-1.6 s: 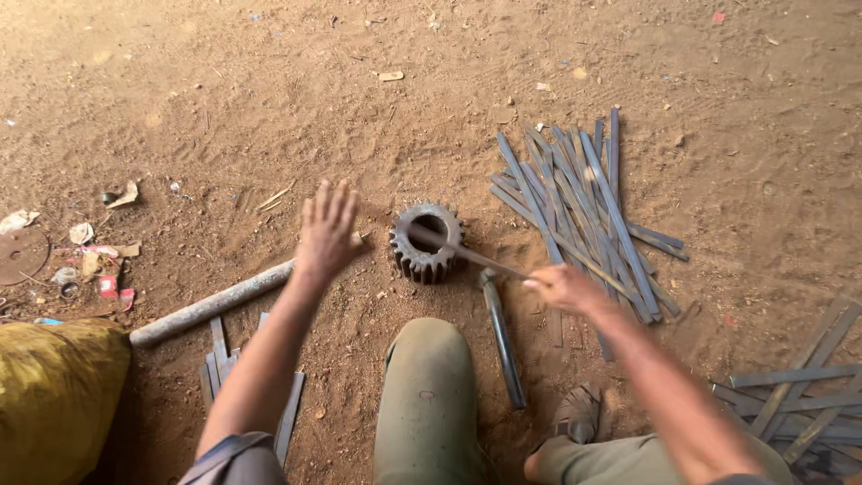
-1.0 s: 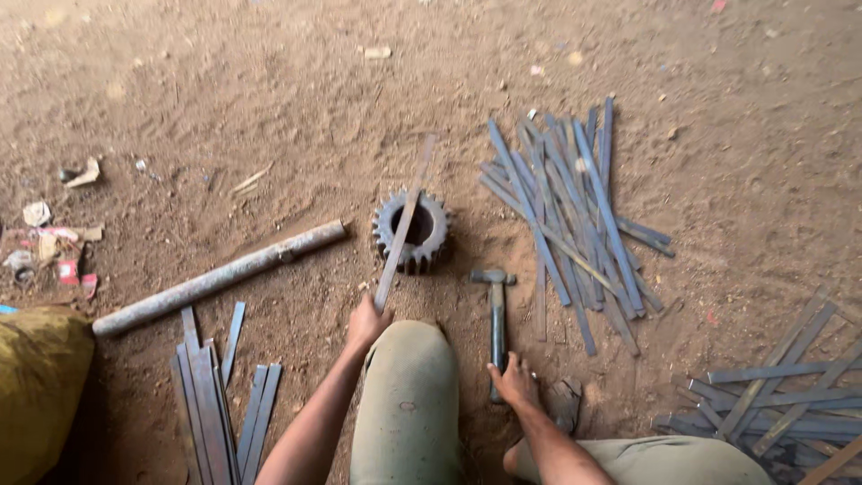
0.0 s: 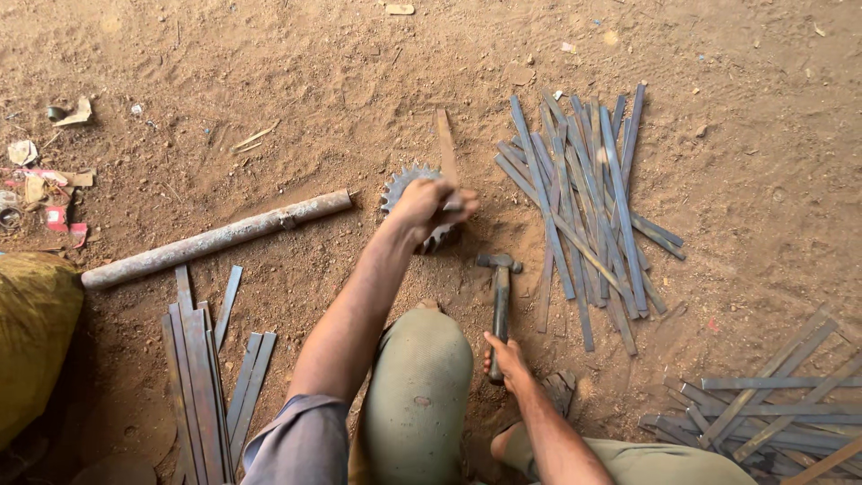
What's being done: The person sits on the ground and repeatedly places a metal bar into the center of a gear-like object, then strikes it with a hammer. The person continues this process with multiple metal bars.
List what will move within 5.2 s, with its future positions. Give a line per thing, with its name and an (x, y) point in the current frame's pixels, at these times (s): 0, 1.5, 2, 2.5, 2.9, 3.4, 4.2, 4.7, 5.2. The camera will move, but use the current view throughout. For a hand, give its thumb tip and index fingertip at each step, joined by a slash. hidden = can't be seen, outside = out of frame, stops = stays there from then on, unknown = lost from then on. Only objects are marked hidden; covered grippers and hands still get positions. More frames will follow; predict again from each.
ball-peen hammer: (501, 313) (453, 236) (472, 212) (480, 260) (479, 278) (475, 280) (498, 282) (620, 361) (715, 233)
rusty flat metal strip: (447, 159) (420, 221) (408, 254) (398, 272) (418, 229) (444, 220) (447, 199) (447, 228) (440, 256)
left hand: (445, 188)/(457, 195) (395, 320)/(390, 332) (383, 377)/(378, 384) (358, 380)/(354, 386) (387, 300)/(387, 308) (433, 253)/(445, 267) (427, 276)/(429, 285) (422, 331)/(407, 332) (406, 379)/(396, 384)
right hand: (485, 335)/(490, 341) (458, 299)/(472, 290) (466, 282)/(482, 278) (481, 316)/(495, 307) (475, 325)/(492, 313) (470, 340)/(493, 315) (487, 339)/(501, 343) (514, 334)/(523, 329) (578, 322)/(589, 296)

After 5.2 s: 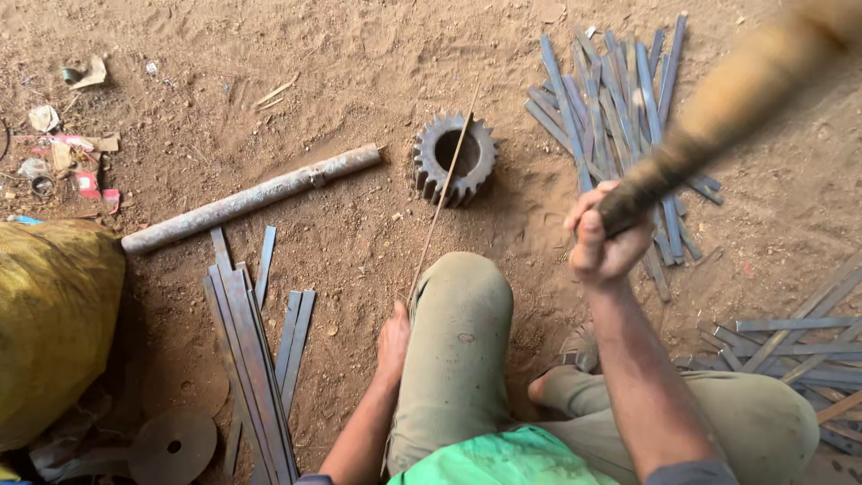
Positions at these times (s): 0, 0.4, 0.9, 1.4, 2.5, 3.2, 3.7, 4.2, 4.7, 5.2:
ball-peen hammer: (727, 105) (496, 178) (509, 210) (502, 214) (488, 189) (486, 223) (499, 213) (512, 164) (466, 150) (461, 159)
rusty flat metal strip: (443, 193) (436, 215) (447, 163) (483, 108) (462, 124) (479, 121) (458, 124) (418, 203) (416, 231) (406, 238)
left hand: (413, 313)/(404, 320) (408, 345)/(395, 349) (427, 256)/(414, 259) (487, 121)/(501, 131) (429, 206)/(427, 226) (478, 129)/(494, 156) (459, 168)/(467, 182) (394, 311)/(405, 327) (392, 341)/(402, 348) (385, 354)/(399, 369)
right hand: (585, 218)/(596, 193) (502, 244)/(508, 249) (515, 265)/(518, 268) (504, 263)/(509, 268) (497, 251)/(511, 253) (487, 270)/(504, 268) (489, 268)/(494, 274) (507, 258)/(514, 253) (482, 229)/(488, 234) (473, 225)/(483, 226)

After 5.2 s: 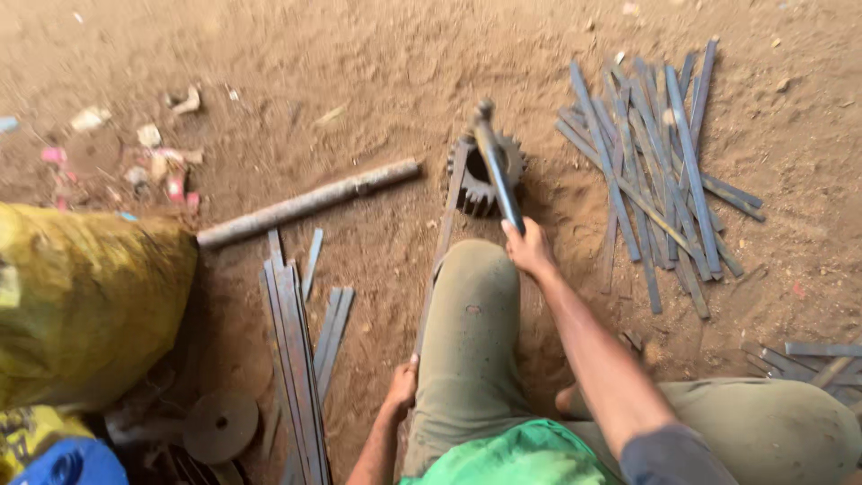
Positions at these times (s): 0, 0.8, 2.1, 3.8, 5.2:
ball-peen hammer: (496, 168) (531, 223) (526, 192) (509, 220) (530, 214)
rusty flat metal strip: (442, 245) (512, 113) (657, 195) stops
gray-brown flat metal strip: hidden hidden hidden (315, 333) (497, 145)
left hand: (416, 354)/(429, 370) (510, 127)/(523, 141) (331, 385)/(292, 396) (362, 417)/(347, 419) (488, 167)/(518, 176)
right hand: (505, 230)/(515, 233) (533, 274)/(539, 276) (531, 269)/(533, 257) (529, 272)/(528, 269) (528, 291)/(531, 283)

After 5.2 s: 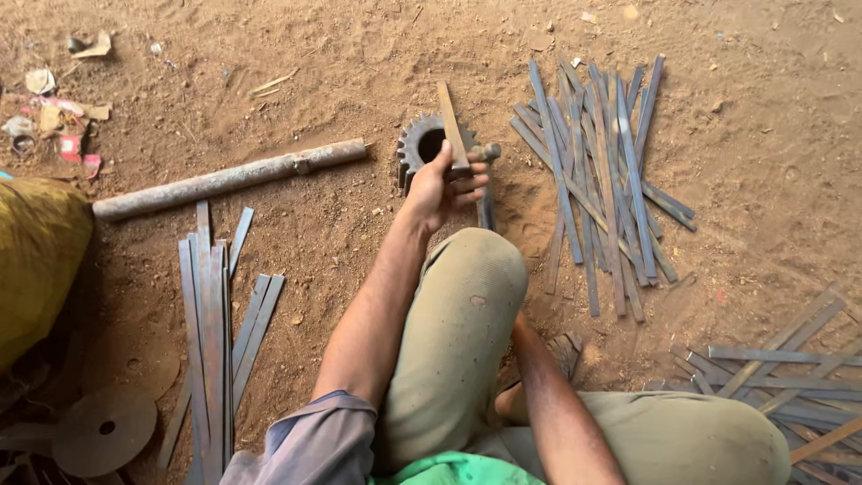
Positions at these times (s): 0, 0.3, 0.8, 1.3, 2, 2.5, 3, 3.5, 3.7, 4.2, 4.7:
ball-peen hammer: (483, 209) (488, 200) (467, 183) (471, 171) (492, 162) (488, 195) (497, 204) (541, 176) (615, 239) (597, 121) (509, 145)
gray-brown flat metal strip: (453, 128) (444, 130) (452, 125) (435, 175) (412, 223) (450, 137) (474, 113) (459, 126) (457, 130) (430, 167) (418, 203)
left hand: (442, 150)/(473, 163) (428, 216)/(434, 226) (427, 231)/(427, 245) (403, 281)/(414, 286) (370, 355)/(372, 349) (431, 177)/(450, 192) (472, 139)/(489, 149) (421, 220)/(419, 224) (417, 228)/(410, 228) (381, 259)/(392, 290) (370, 304)/(379, 333)
right hand: (477, 287)/(481, 280) (485, 278)/(494, 266) (477, 243)/(485, 235) (478, 239)/(490, 229) (497, 232)/(511, 217) (497, 268)/(502, 255) (498, 268)/(502, 264) (519, 266)/(532, 261) (521, 249)/(524, 243) (521, 221)/(540, 209) (500, 229)/(515, 216)

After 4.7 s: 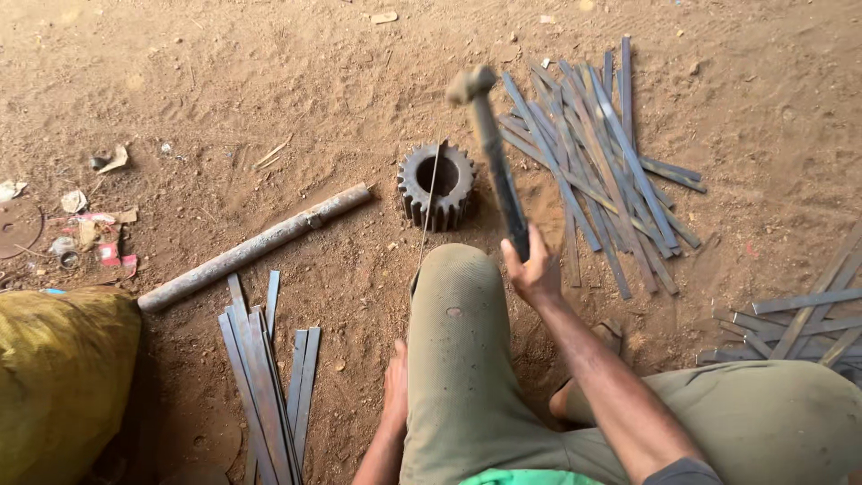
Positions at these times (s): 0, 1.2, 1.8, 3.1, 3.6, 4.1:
ball-peen hammer: (497, 164) (500, 216) (500, 220) (496, 188) (486, 175) (485, 180)
gray-brown flat metal strip: (424, 236) hidden (448, 161) (452, 170) (444, 223) (443, 246)
left hand: (400, 343)/(414, 370) (427, 118)/(439, 128) (451, 224)/(445, 238) (449, 261)/(458, 273) (448, 317)/(454, 320) (432, 377)/(440, 383)
right hand: (507, 244)/(519, 228) (512, 289)/(531, 269) (517, 285)/(528, 274) (508, 255)/(520, 230) (508, 248)/(519, 221) (508, 244)/(518, 220)

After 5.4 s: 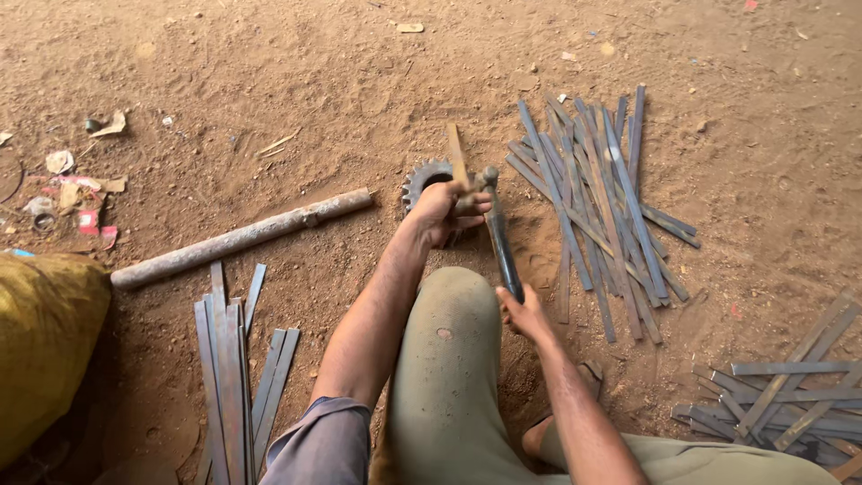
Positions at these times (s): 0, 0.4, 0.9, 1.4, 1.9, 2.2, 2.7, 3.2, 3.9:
ball-peen hammer: (498, 236) (519, 210) (499, 213) (486, 212) (495, 244) (502, 247) (506, 252) (504, 258) (473, 214)
gray-brown flat metal strip: (458, 159) (446, 184) (431, 228) (436, 245) (440, 222) (469, 184) (484, 158) (452, 172) (451, 138)
left hand: (460, 188)/(476, 192) (417, 284)/(407, 298) (415, 335)/(409, 330) (400, 395)/(391, 384) (404, 306)/(400, 316) (458, 210)/(475, 225) (482, 170)/(506, 193) (433, 224)/(439, 240) (420, 223)/(426, 235)
right hand: (503, 293)/(507, 291) (510, 288)/(517, 288) (491, 288)/(495, 290) (496, 268)/(506, 269) (503, 304)/(511, 303) (509, 305)/(511, 307) (512, 307)/(509, 307) (504, 314)/(509, 313) (479, 272)/(486, 267)

